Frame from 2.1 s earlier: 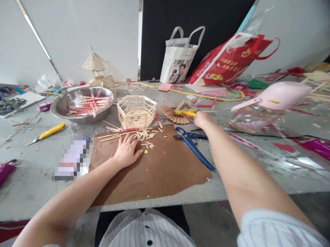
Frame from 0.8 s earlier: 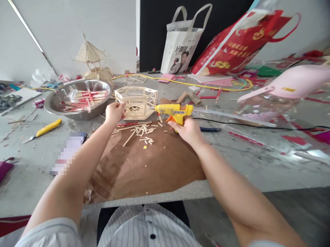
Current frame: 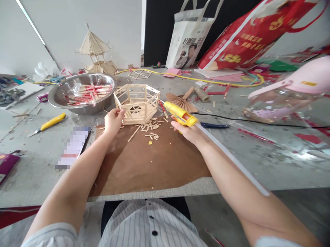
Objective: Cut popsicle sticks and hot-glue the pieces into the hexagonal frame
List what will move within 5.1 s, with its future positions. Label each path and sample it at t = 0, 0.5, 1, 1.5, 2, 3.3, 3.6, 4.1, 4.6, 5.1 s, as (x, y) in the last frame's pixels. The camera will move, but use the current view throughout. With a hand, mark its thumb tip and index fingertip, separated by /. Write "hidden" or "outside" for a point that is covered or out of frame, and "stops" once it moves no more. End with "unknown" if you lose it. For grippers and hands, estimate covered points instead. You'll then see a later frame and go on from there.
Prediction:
long thin wooden stick: (134, 133) (134, 133) (136, 131) (138, 129) (134, 121) (120, 141) (120, 141) (121, 141) (122, 138) hidden
left hand: (123, 109)/(122, 112) (116, 107)/(115, 110) (134, 135)/(137, 134) (131, 137)/(135, 138) (132, 125)/(131, 128) (130, 126)/(129, 123) (139, 129)/(137, 130) (129, 125)/(127, 126) (126, 128)/(124, 129) (139, 130)/(137, 130)
right hand: (171, 122)/(172, 119) (170, 124)/(170, 123) (169, 125)/(169, 125) (170, 124)/(170, 127) (171, 123)/(170, 124) (171, 122)/(176, 131) (172, 121)/(177, 130) (177, 116)/(178, 119) (175, 118)/(176, 121) (173, 120)/(174, 125)

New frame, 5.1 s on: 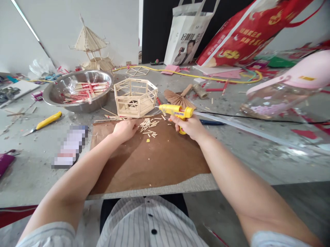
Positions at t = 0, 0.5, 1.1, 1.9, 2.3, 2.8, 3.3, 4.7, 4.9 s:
yellow hot glue gun: (177, 111) (176, 112) (169, 117) (172, 116) (175, 113) (177, 113) (175, 113) (180, 110) (184, 108)
left hand: (137, 128)/(135, 128) (135, 127)/(133, 130) (136, 128)/(133, 128) (145, 133)/(143, 133) (141, 133)/(140, 134) (139, 129)/(140, 129) (150, 133)/(149, 133) (133, 123)/(136, 123) (133, 124)/(137, 124)
right hand: (171, 117)/(172, 122) (169, 119)/(174, 127) (162, 125)/(165, 128) (164, 123)/(168, 126) (168, 120)/(171, 126) (169, 119)/(174, 126) (168, 119)/(173, 127) (172, 116)/(173, 118) (174, 113)/(175, 116)

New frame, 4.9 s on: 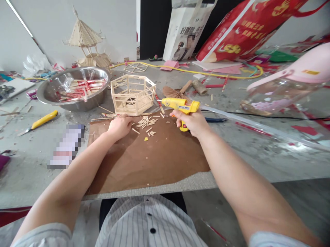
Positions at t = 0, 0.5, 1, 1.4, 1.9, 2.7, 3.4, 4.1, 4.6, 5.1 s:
yellow hot glue gun: (182, 106) (181, 106) (183, 104) (183, 104) (178, 107) (156, 112) stops
left hand: (130, 123)/(134, 122) (132, 125)/(138, 125) (142, 125)/(140, 125) (138, 119)/(141, 120) (140, 123)/(141, 125) (133, 120)/(133, 121) stops
right hand: (172, 111)/(173, 114) (172, 111)/(173, 115) (173, 110)/(175, 115) (173, 110)/(174, 113) (168, 114)/(170, 118) (151, 119)/(155, 119) stops

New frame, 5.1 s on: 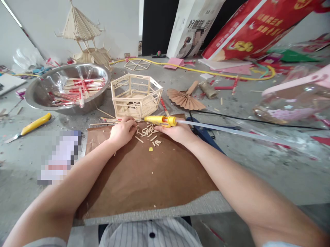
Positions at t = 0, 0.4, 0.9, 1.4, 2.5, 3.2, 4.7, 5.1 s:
yellow hot glue gun: (162, 120) (163, 120) (162, 120) (165, 118) (198, 102) (204, 105) stops
right hand: (155, 128)/(158, 125) (156, 128)/(159, 125) (156, 128)/(159, 126) (157, 125)/(160, 123) (198, 100)/(205, 102) (144, 127)/(142, 125) (145, 119)/(146, 121) (145, 119)/(146, 121)

